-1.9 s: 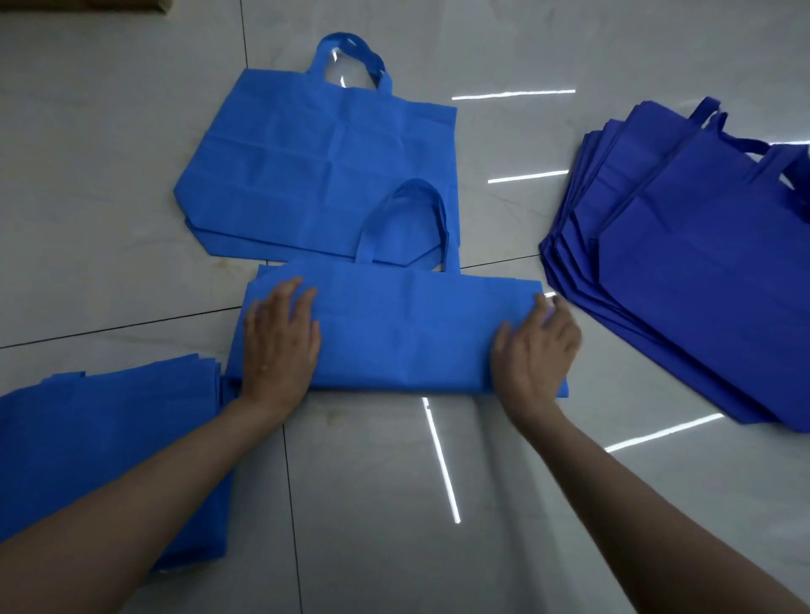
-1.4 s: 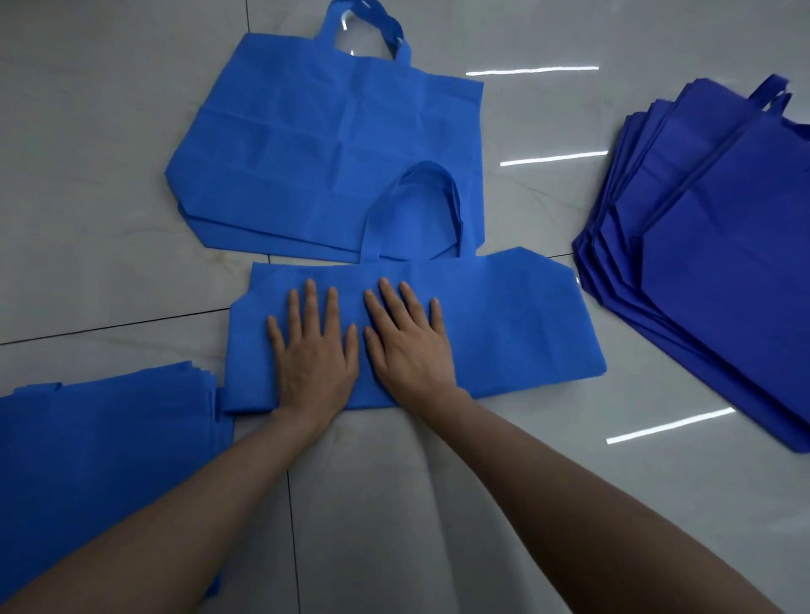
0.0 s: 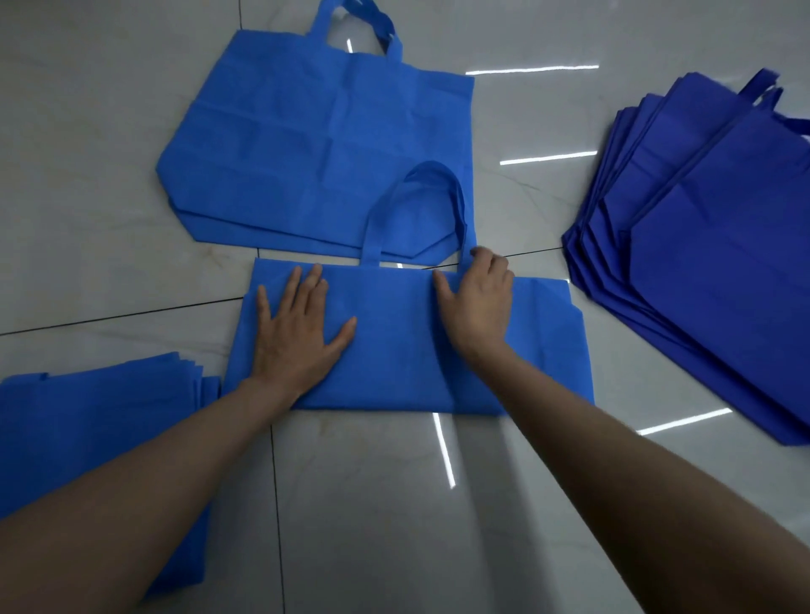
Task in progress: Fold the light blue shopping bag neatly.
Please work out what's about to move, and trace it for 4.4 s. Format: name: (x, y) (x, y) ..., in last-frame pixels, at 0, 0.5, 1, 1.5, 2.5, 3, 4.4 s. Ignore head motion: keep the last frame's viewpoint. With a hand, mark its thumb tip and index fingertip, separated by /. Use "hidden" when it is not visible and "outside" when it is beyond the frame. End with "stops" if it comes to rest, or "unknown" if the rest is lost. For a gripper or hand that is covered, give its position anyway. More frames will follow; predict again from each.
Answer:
light blue shopping bag: (408, 339) (406, 341) (421, 334) (415, 337) (428, 404) (418, 412) (460, 317)
left hand: (354, 319)/(319, 283) (354, 320)/(329, 276) (347, 313)/(328, 272) (330, 336)/(306, 336) (388, 446)/(390, 404) (376, 435)/(401, 399) (413, 343)/(394, 350)
right hand: (441, 270)/(474, 253) (453, 205)/(455, 182) (399, 397)/(419, 349) (439, 388)/(434, 371) (460, 436)/(451, 411) (481, 518)/(453, 461) (511, 333)/(511, 342)

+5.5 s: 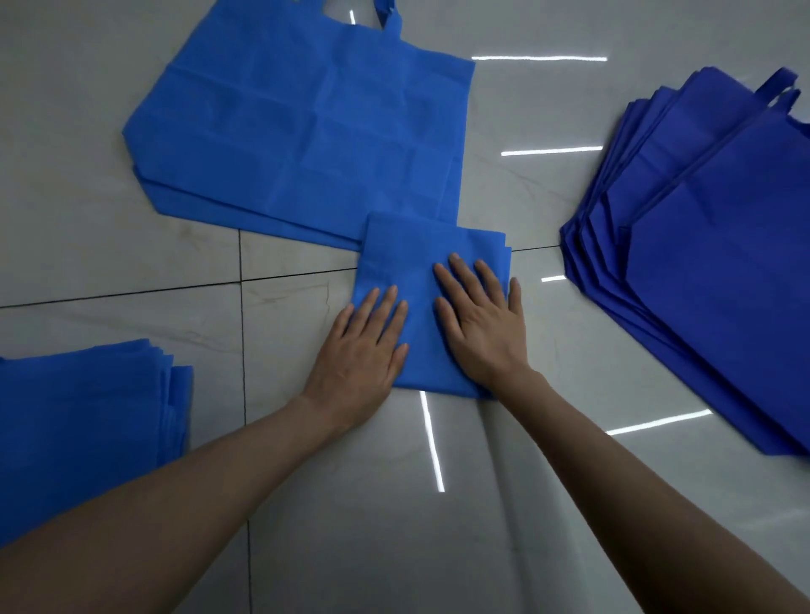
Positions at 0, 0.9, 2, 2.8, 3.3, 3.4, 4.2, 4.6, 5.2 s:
light blue shopping bag: (428, 304) (399, 381) (67, 455) outside outside stops
light blue shopping bag: (310, 116) (310, 116) (310, 116) (310, 116) (309, 125) (318, 132) (374, 291) (381, 304) (387, 312)
left hand: (401, 342)/(392, 307) (333, 375)/(321, 340) outside (38, 404)/(21, 361) (191, 332)/(197, 309) (189, 344)/(200, 325) (205, 377)/(235, 339) (197, 342)/(224, 333) (194, 262)/(185, 273)
right hand: (443, 295)/(445, 258) (465, 363)/(485, 382) (116, 466)/(170, 419) (110, 388)/(118, 346) (307, 246)/(314, 207) (318, 247)/(328, 218) (442, 400)/(455, 401) (527, 400)/(513, 384) (560, 286)/(565, 300)

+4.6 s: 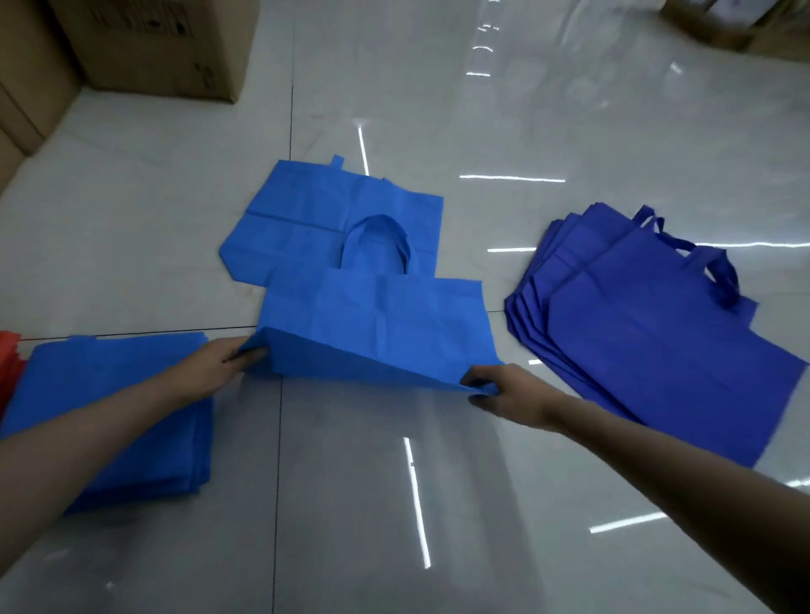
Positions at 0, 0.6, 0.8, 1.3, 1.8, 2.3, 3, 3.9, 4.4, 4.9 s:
light blue shopping bag: (380, 332) (384, 343) (400, 352) (397, 356) (395, 358) (391, 364) (394, 355) (383, 367) (388, 379) (410, 332)
left hand: (267, 350)/(282, 346) (268, 304)/(256, 313) (309, 337)/(284, 309) (337, 363)/(321, 345) (353, 367)/(348, 342) (354, 349)/(350, 328) (352, 345)/(348, 321) (362, 340)/(337, 342) (338, 375)/(339, 376) (369, 343)/(353, 346)
right hand: (470, 396)/(463, 388) (497, 331)/(503, 343) (499, 347)/(508, 357) (362, 362)/(369, 338) (440, 346)/(442, 323) (405, 272)/(417, 263) (408, 337)/(397, 317) (435, 400)/(422, 377) (424, 420)/(410, 400) (443, 355)/(443, 378)

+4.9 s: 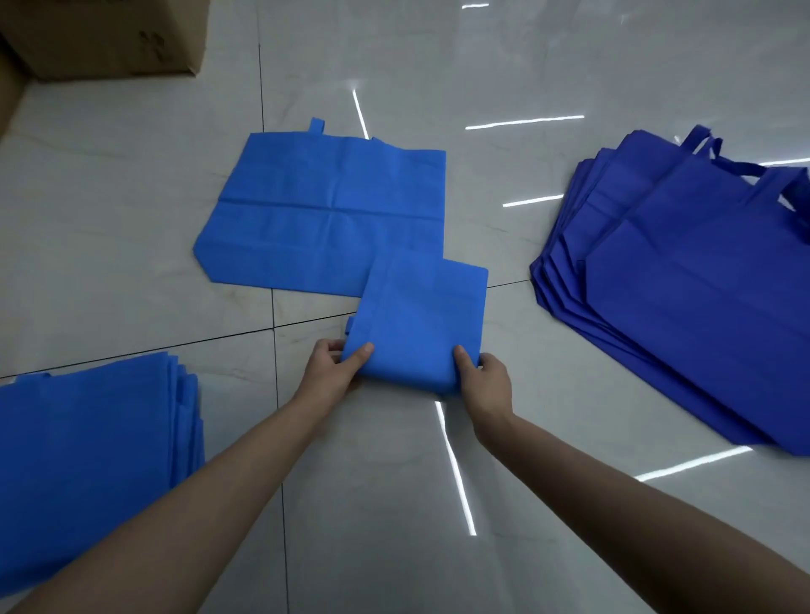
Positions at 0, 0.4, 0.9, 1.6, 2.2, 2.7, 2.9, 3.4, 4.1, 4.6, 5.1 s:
light blue shopping bag: (418, 323) (403, 377) (403, 367) (402, 365) (397, 366) (304, 359) (189, 378) (90, 453) (113, 465) (74, 455) (74, 455)
light blue shopping bag: (330, 210) (330, 210) (330, 210) (330, 210) (330, 210) (330, 210) (330, 210) (330, 210) (330, 210) (330, 210) (346, 227)
left hand: (371, 341)/(354, 344) (354, 356)/(351, 334) (408, 385)/(383, 357) (408, 384)/(379, 350) (377, 384)/(343, 362) (245, 367)/(236, 322) (111, 408)/(92, 361) (78, 451)/(78, 428) (111, 466)/(101, 434) (202, 385)/(180, 338) (198, 409)/(189, 379)
right hand: (461, 345)/(463, 371) (442, 325)/(448, 296) (418, 370)/(414, 342) (432, 331)/(437, 296) (432, 363)/(423, 334) (355, 349)/(356, 355) (245, 342)/(268, 331) (141, 414)/(181, 359) (111, 469)/(127, 411) (282, 322)/(276, 287) (309, 331)/(324, 304)

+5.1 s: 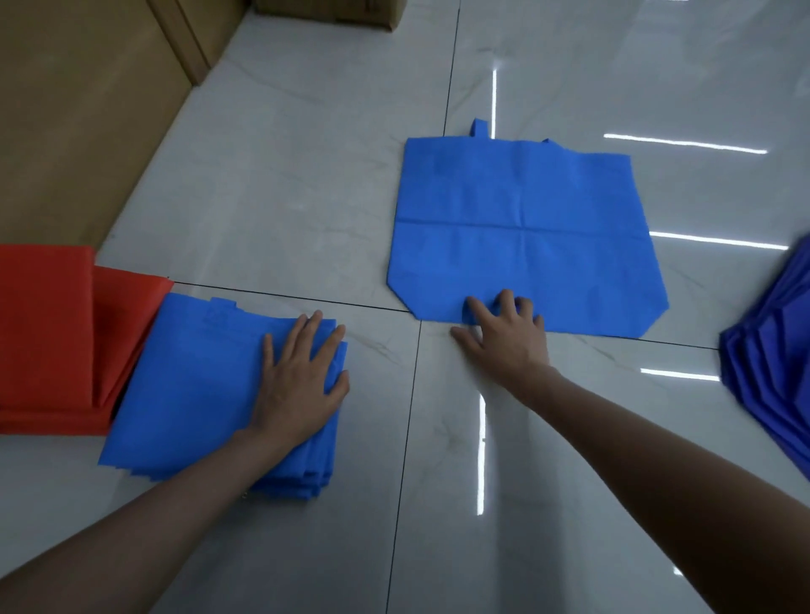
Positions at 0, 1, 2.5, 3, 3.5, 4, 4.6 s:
light blue shopping bag: (523, 230) (552, 339) (533, 381) (537, 386) (522, 400) (508, 427) (515, 444)
left hand: (344, 373)/(335, 338) (424, 424)/(457, 372) (471, 365)/(447, 323) (513, 395)/(494, 350) (507, 400)/(489, 357) (521, 416)/(497, 347) (518, 435)/(503, 363)
right hand: (456, 328)/(473, 303) (525, 438)/(529, 436) (689, 431)/(700, 453) (525, 411)/(525, 368) (603, 346)/(618, 371) (608, 386)/(633, 344) (646, 360)/(645, 358)

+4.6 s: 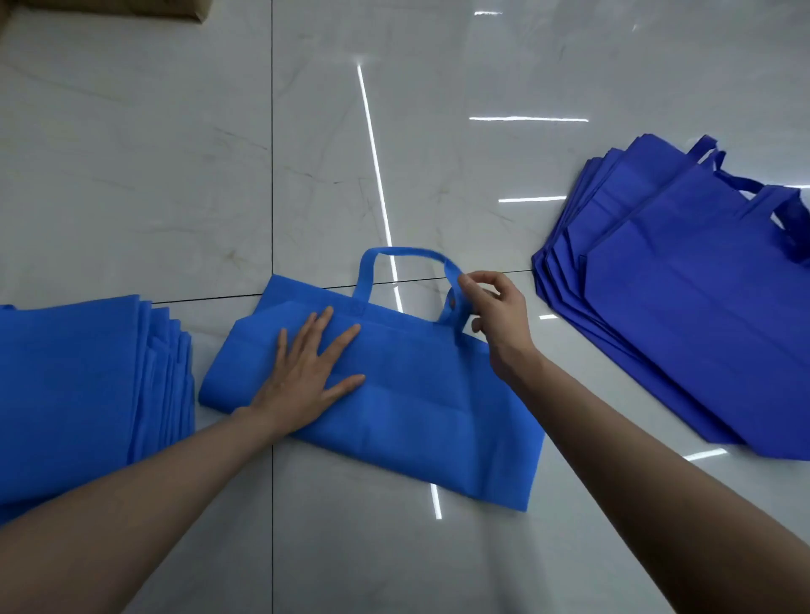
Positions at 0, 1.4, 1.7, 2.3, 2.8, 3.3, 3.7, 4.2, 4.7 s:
light blue shopping bag: (380, 390) (397, 383) (395, 385) (390, 388) (391, 384) (415, 359) (396, 371) (411, 350) (442, 312)
left hand: (363, 376)/(354, 320) (378, 343)/(361, 309) (376, 387)/(370, 349) (347, 350)/(337, 308) (347, 349)/(339, 306) (350, 352)/(336, 306) (331, 379)/(315, 339) (293, 355)/(330, 328) (404, 302)/(381, 305)
right hand: (458, 285)/(459, 284) (405, 374)/(402, 345) (388, 393)/(393, 361) (446, 302)/(490, 289) (425, 272)/(429, 253) (433, 425)/(421, 375) (390, 436)/(412, 400) (441, 392)/(427, 385) (474, 362)/(480, 364)

